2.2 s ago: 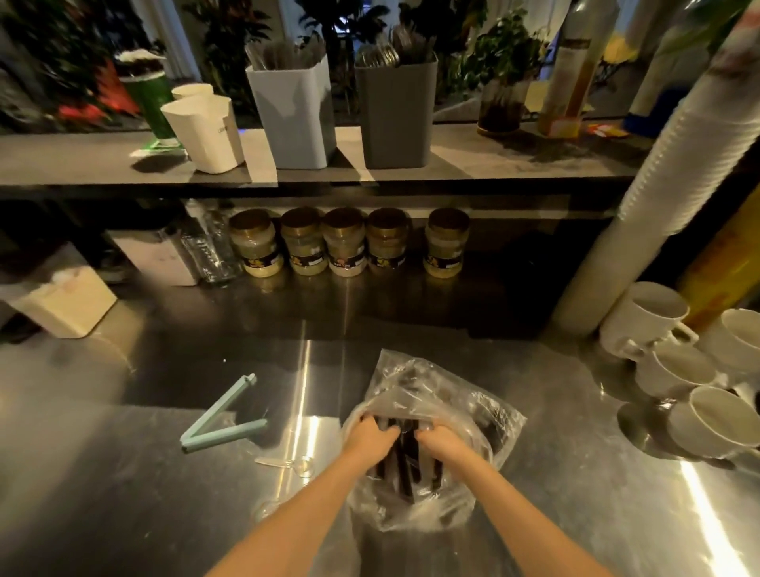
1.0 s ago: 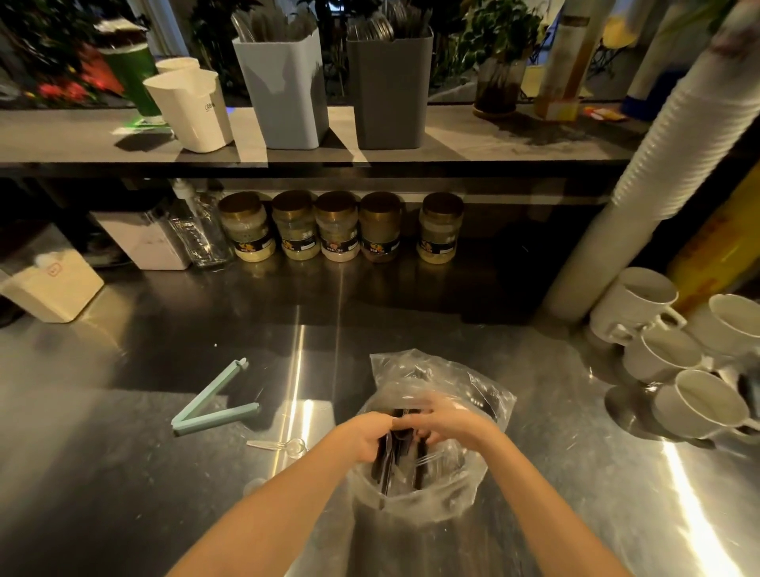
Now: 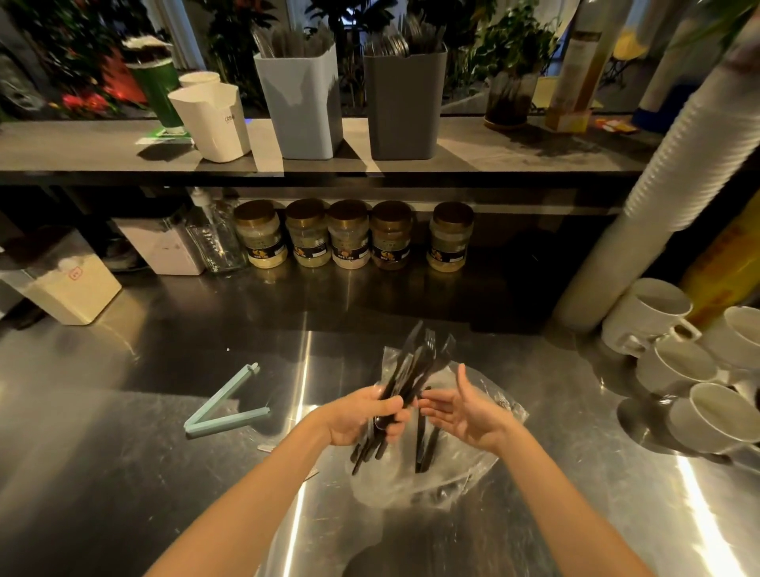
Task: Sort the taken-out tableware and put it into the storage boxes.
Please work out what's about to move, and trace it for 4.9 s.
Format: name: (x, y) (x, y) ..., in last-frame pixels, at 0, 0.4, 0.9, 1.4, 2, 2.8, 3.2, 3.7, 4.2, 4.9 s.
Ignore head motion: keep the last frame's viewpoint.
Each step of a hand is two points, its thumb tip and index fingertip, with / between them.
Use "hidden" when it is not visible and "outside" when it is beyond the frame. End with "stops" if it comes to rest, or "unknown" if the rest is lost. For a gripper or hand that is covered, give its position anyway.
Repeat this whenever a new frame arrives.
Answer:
bunch of black plastic forks: (401, 395) (417, 370) (442, 352) (429, 329) (393, 295) (338, 421) (328, 439) (328, 445) (338, 438) (346, 433)
bunch of small clear plastic spoons: (291, 451) (291, 451) (291, 451) (291, 451) (291, 451) (291, 451) (302, 438) (313, 424) (301, 401) (321, 422)
left hand: (411, 405)/(417, 408) (427, 374)/(434, 381) (451, 363)/(458, 364) (423, 315)/(440, 339) (324, 343)/(341, 376) (293, 418)/(302, 414) (302, 404)/(302, 399) (289, 392)/(300, 396) (278, 397)/(278, 400) (317, 418)/(323, 412)
right hand: (456, 367)/(421, 401) (438, 354)/(408, 373) (434, 330)/(410, 325) (420, 296)/(406, 304) (378, 280)/(377, 280) (319, 406)/(315, 400) (304, 419)/(298, 426) (298, 440)/(299, 434) (313, 422)/(317, 420) (317, 418)/(324, 416)

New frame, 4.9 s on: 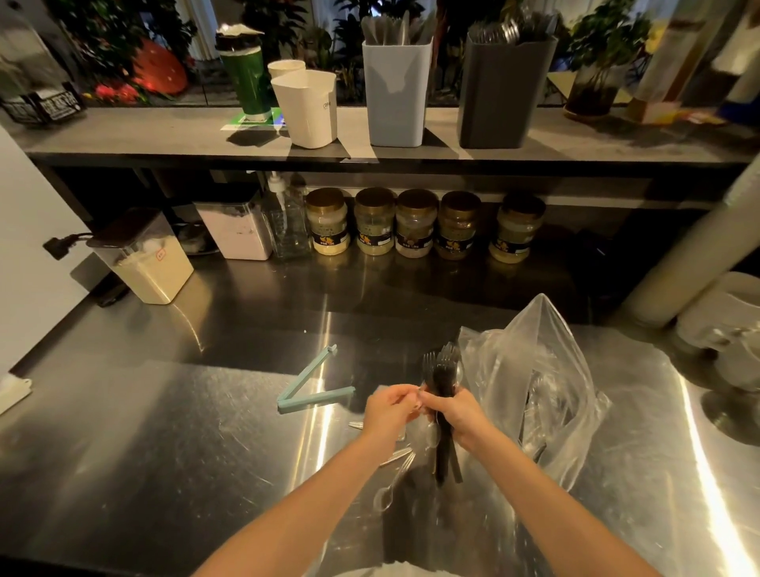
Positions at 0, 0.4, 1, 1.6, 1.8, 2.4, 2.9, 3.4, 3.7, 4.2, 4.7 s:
bunch of black plastic forks: (443, 412) (448, 424) (443, 444) (452, 456) (451, 459) (455, 460) (458, 455) (459, 455) (455, 461) (449, 447) (440, 437)
bunch of small clear plastic spoons: (410, 402) (393, 409) (400, 408) (377, 434) (384, 463) (396, 465) (406, 467) (418, 422) (421, 437) (425, 424) (414, 408)
left hand: (415, 396)/(421, 391) (375, 392)/(391, 394) (403, 393)/(405, 400) (375, 451)/(373, 448) (391, 482)/(390, 482) (402, 472)/(384, 459) (399, 465)/(397, 454) (411, 426)/(418, 422) (407, 431)/(412, 430) (416, 417)/(411, 416) (409, 383)/(417, 375)
right hand: (415, 397)/(418, 396) (420, 409)/(416, 415) (410, 435)/(411, 443) (424, 441)/(423, 449) (423, 445)/(422, 452) (426, 444)/(423, 455) (427, 440)/(427, 451) (423, 441)/(424, 453) (420, 440)/(413, 452) (415, 422)/(409, 435) (406, 420)/(406, 431)

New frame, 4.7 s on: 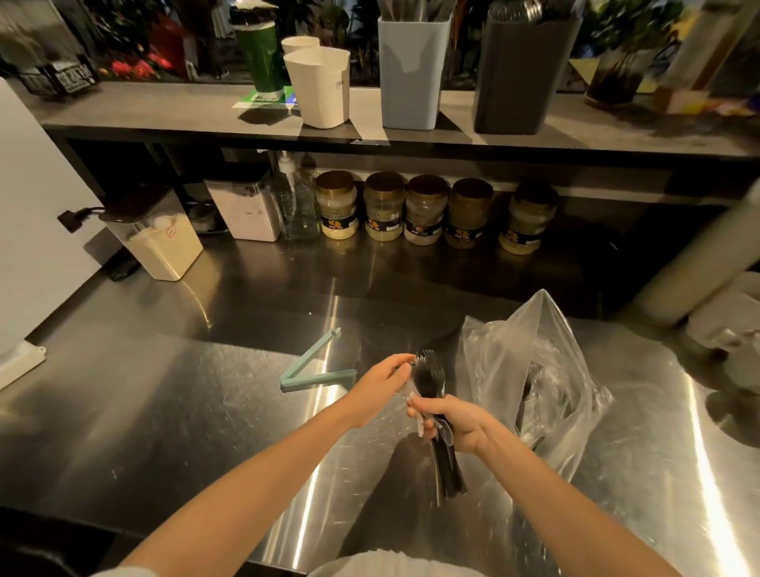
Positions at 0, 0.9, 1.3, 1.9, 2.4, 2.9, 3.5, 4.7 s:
bunch of black plastic forks: (438, 421) (440, 405) (442, 399) (443, 390) (453, 396) (453, 405) (448, 401) (453, 389)
bunch of small clear plastic spoons: (414, 393) (403, 380) (408, 368) (393, 352) (379, 339) (421, 384) (421, 404) (396, 343)
left hand: (410, 367)/(418, 361) (409, 362)/(428, 374) (416, 360)/(421, 370) (396, 348)/(402, 348) (381, 337)/(389, 340) (436, 400)/(429, 377) (429, 388)/(436, 386) (426, 353)/(414, 343)
right hand: (405, 403)/(405, 414) (408, 382)/(409, 399) (416, 376)/(412, 385) (418, 366)/(408, 369) (425, 373)/(418, 378) (422, 382)/(416, 385) (419, 391)/(420, 393) (425, 368)/(433, 371)

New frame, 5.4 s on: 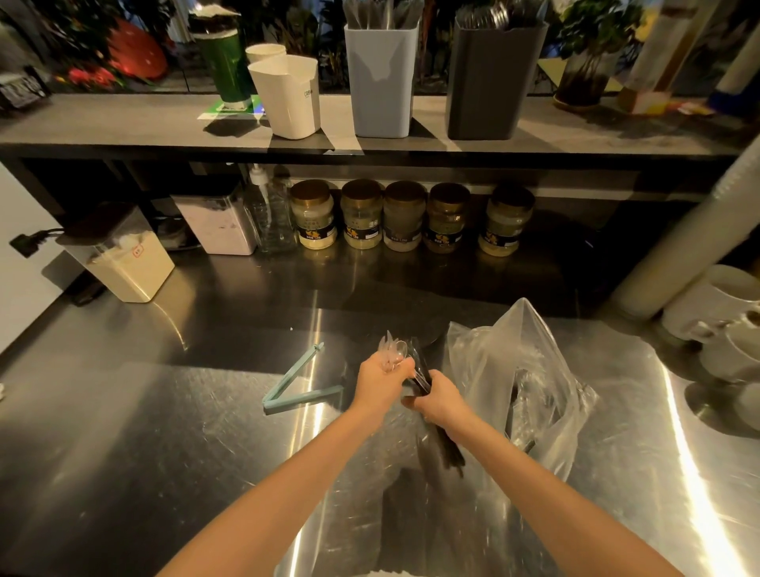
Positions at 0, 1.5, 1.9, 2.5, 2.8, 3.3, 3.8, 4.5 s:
bunch of black plastic forks: (432, 402) (437, 399) (425, 396) (428, 389) (438, 323) (374, 198) (308, 15) (306, 54)
bunch of small clear plastic spoons: (392, 355) (371, 327) (375, 316) (388, 322) (378, 288) (352, 196) (286, 25) (285, 55)
left hand: (409, 362)/(407, 362) (387, 322)/(396, 331) (396, 304)/(394, 306) (406, 323)/(411, 343) (392, 293)/(397, 291) (349, 219)/(357, 203) (280, 44)/(295, 43) (296, 74)/(292, 64)
right hand: (399, 398)/(412, 386) (413, 383)/(419, 378) (410, 362)/(404, 372) (407, 359)/(400, 362) (415, 297)/(419, 308) (331, 185)/(343, 186) (261, 11)/(270, 5) (273, 57)/(282, 56)

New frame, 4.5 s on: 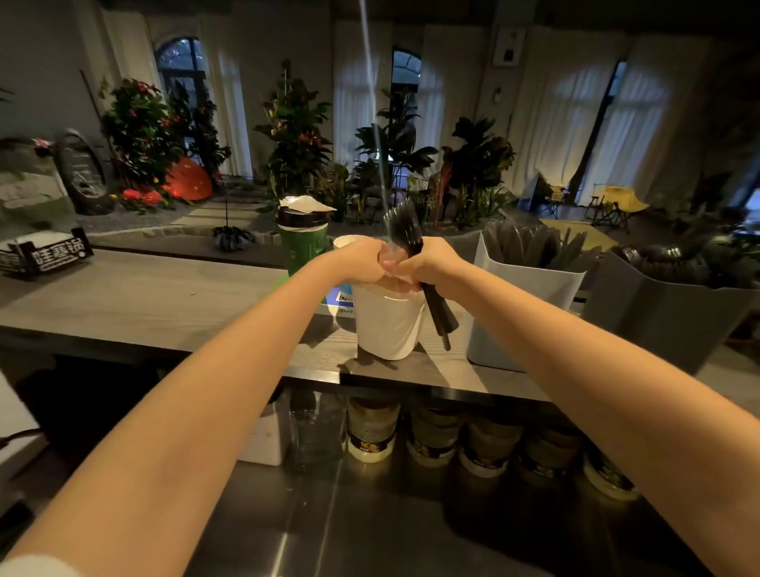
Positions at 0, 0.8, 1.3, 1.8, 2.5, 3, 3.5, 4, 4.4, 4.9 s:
bunch of black plastic forks: (422, 268) (442, 274) (467, 289) (605, 316) outside outside outside outside outside outside
bunch of small clear plastic spoons: (392, 262) (381, 240) hidden hidden hidden hidden hidden hidden hidden hidden
left hand: (404, 286)/(396, 269) (390, 230)/(394, 227) (395, 237)/(400, 229) (564, 338)/(552, 341) outside outside outside outside outside outside
right hand: (382, 268)/(390, 265) (404, 242)/(411, 257) (453, 244)/(444, 255) (578, 285)/(574, 296) outside outside outside outside outside outside

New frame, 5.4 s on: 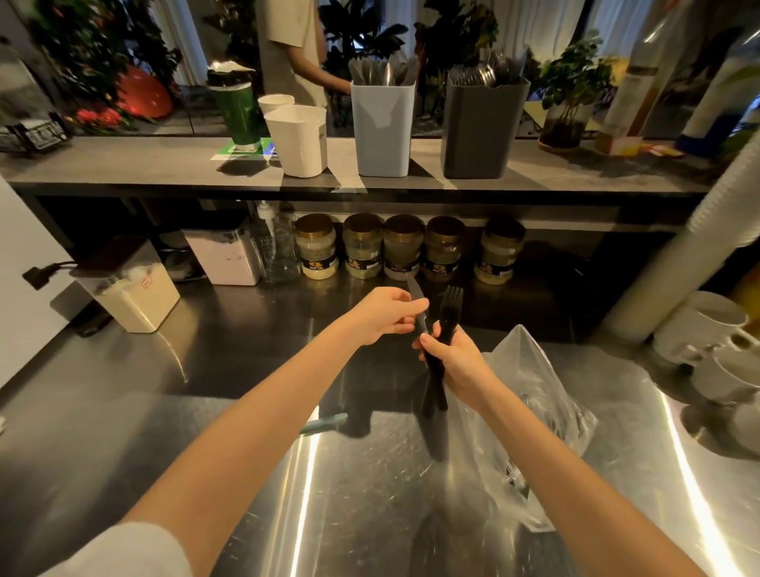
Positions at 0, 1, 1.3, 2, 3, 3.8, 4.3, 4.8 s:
clear plastic bag: (525, 428) (525, 428) (525, 428) (525, 428) (525, 428) (525, 428) (525, 428) (512, 439)
bunch of black plastic forks: (443, 345) (394, 167) (411, 62) (428, 70) (507, 33) (500, 78) stops
black plastic knives: (422, 315) (367, 157) (364, 30) (378, 70) (386, 74) stops
left hand: (425, 305)/(421, 302) (366, 158)/(372, 149) (358, 18)/(364, 11) (377, 55)/(365, 46) (500, 27)/(493, 31) (506, 49)/(501, 63) (542, 294)/(541, 328) (513, 426)/(524, 431)
right hand: (418, 339)/(427, 339) (374, 168)/(370, 169) (393, 56)/(384, 60) (418, 35)/(419, 46) (499, 50)/(500, 43) (530, 69)/(537, 47) (555, 299)/(547, 316) (532, 406)/(512, 424)

